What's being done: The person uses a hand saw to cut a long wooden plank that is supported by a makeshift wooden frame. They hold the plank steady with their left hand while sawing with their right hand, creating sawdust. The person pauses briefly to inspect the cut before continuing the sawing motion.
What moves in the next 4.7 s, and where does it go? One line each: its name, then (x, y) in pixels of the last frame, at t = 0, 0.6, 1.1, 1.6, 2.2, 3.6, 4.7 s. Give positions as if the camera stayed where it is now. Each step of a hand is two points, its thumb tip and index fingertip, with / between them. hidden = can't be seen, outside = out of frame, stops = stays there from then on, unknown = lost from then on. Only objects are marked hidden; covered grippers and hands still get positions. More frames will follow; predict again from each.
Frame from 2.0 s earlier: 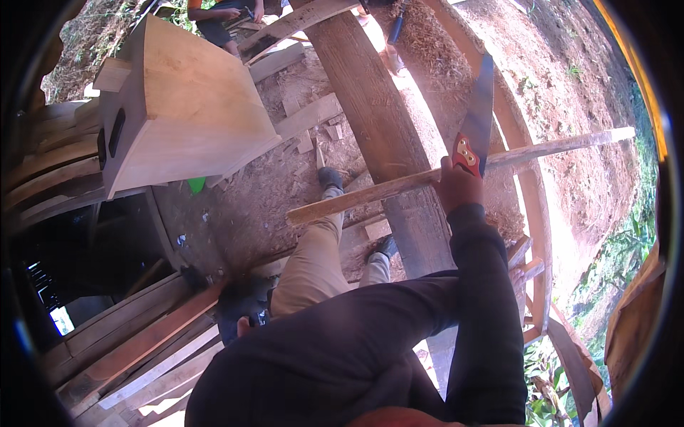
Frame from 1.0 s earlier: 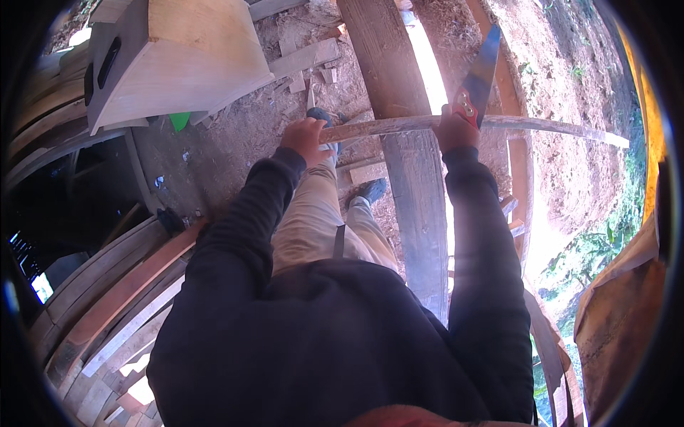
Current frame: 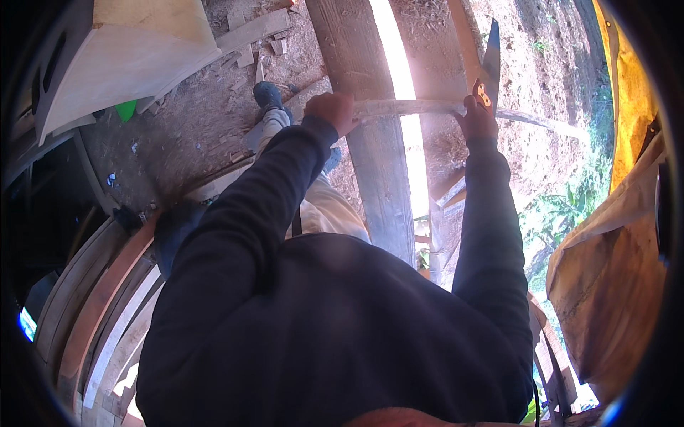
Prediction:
hand saw with red handle: (489, 75) (501, 78) (507, 74) (489, 69) (487, 64) (491, 113) (429, 108)
long narrow wooden plank: (454, 107) (468, 108) (475, 107) (478, 101) (469, 99) (470, 95) (478, 96)
left hand: (361, 121)/(346, 105) (374, 110)/(366, 86) (392, 111)/(379, 92) (375, 112)/(364, 95) (376, 92)/(353, 55) (381, 92)/(366, 62) (375, 91)/(365, 59)
right hand: (457, 113)/(469, 106) (471, 110)/(484, 103) (480, 112)/(490, 102) (464, 107)/(473, 96) (462, 108)/(470, 98) (498, 185)/(511, 163) (439, 170)/(443, 133)

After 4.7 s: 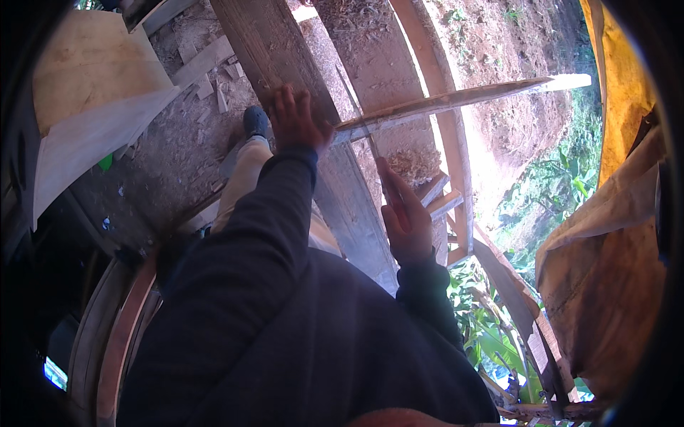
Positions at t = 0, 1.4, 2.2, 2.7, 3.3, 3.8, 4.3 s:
hand saw with red handle: (372, 144) (383, 167) (378, 173) (376, 163) (376, 153) (370, 124) (378, 179)
right hand: (389, 209)/(389, 171) (402, 241)/(410, 201) (395, 261)/(388, 249) (396, 242)/(393, 236) (389, 236)/(391, 221) (383, 193)/(383, 184) (390, 265)/(390, 262)

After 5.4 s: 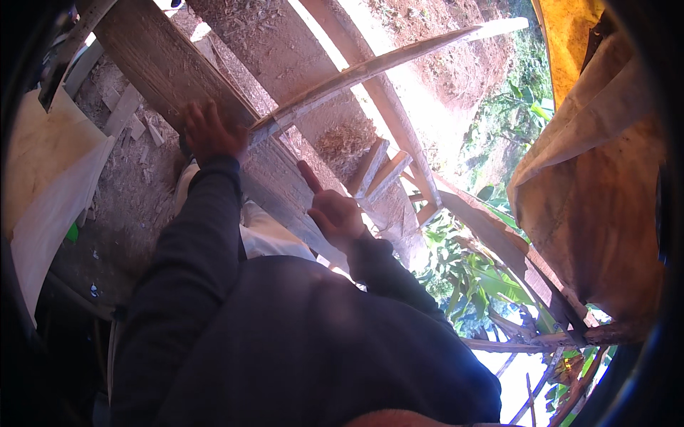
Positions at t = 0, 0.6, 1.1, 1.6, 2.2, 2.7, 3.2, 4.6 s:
hand saw with red handle: (280, 137) (263, 117) (322, 169) (320, 167) (280, 116) (304, 157) (323, 169) (308, 162)
long narrow wooden plank: (358, 73) (348, 76) (344, 81) (344, 81) (343, 81) (336, 79) stops
right hand: (308, 215)/(313, 211) (287, 187)/(292, 181) (363, 243)/(365, 239) (363, 240)/(362, 236) (310, 167)/(309, 166) (340, 214)/(340, 214) (363, 238)/(365, 235) (343, 224)/(344, 223)

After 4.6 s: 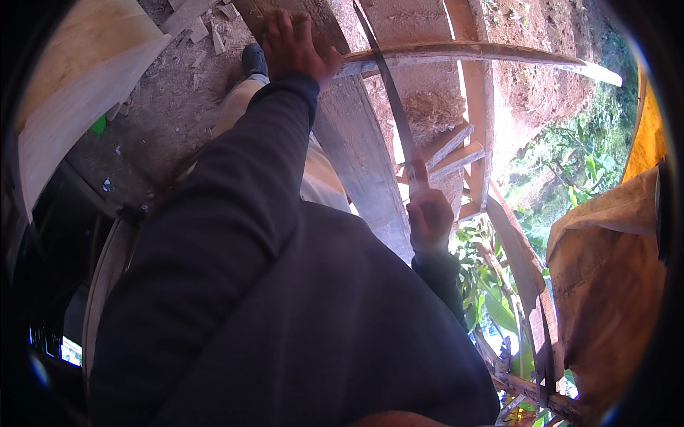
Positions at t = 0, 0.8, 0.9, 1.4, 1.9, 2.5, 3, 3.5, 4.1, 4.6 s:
hand saw with red handle: (400, 117) (387, 42) (386, 50) (388, 43) (393, 97) (400, 116) (386, 47) (382, 41) (402, 109) (383, 51)
right hand: (410, 196)/(413, 195) (399, 95)/(403, 90) (396, 111)/(400, 106) (397, 110)/(400, 106) (401, 177)/(404, 174) (416, 194)/(421, 154) (390, 95)/(408, 83) (392, 83)/(395, 86) (409, 178)/(407, 187) (395, 110)/(404, 99)

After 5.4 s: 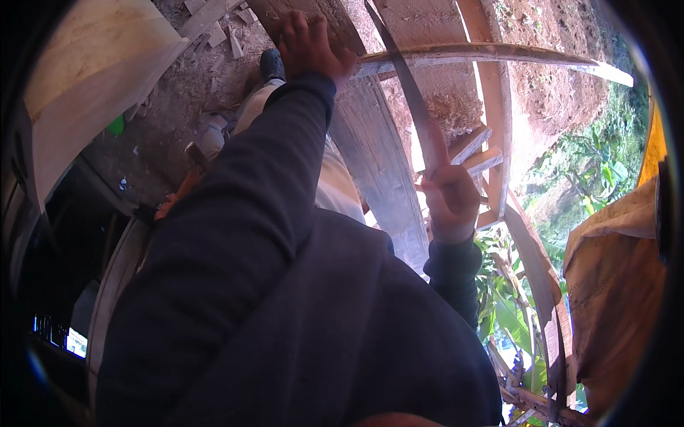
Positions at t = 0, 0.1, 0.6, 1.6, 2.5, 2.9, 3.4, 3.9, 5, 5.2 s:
hand saw with red handle: (416, 101) (397, 45) (414, 106) (407, 80) (415, 127) (405, 88) (399, 49) (403, 60) (420, 119) (398, 44)
right hand: (418, 168)/(428, 169) (400, 108)/(409, 108) (421, 167)/(421, 160) (418, 156)/(422, 151) (415, 218)/(420, 216) (411, 168)/(417, 162) (400, 111)/(407, 107) (407, 122)/(411, 121) (433, 197)/(435, 196) (396, 102)/(400, 100)

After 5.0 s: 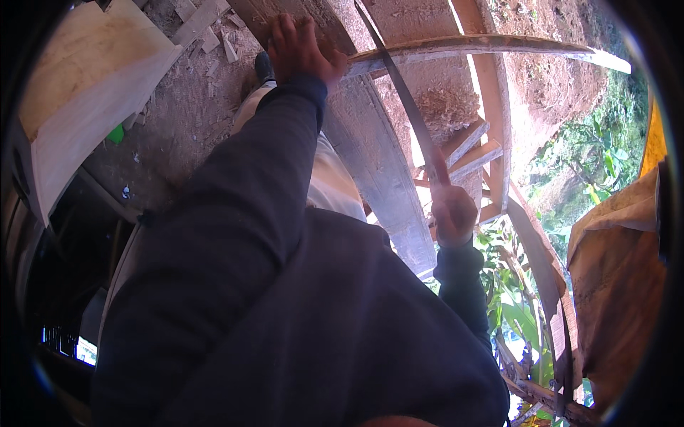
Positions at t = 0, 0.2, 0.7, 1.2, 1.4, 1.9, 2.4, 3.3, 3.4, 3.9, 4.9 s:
hand saw with red handle: (415, 117) (388, 43) (397, 76) (416, 135) (389, 39) (399, 100) (421, 143) (391, 32) (391, 51) (393, 47) (418, 142)
right hand: (430, 195)/(432, 195) (389, 102)/(393, 100) (402, 146)/(406, 146) (424, 215)/(427, 215) (394, 98)/(399, 98) (401, 178)/(406, 178) (425, 222)/(428, 222) (387, 81)/(392, 76) (394, 114)/(399, 109) (396, 112)/(401, 110) (439, 224)/(440, 221)

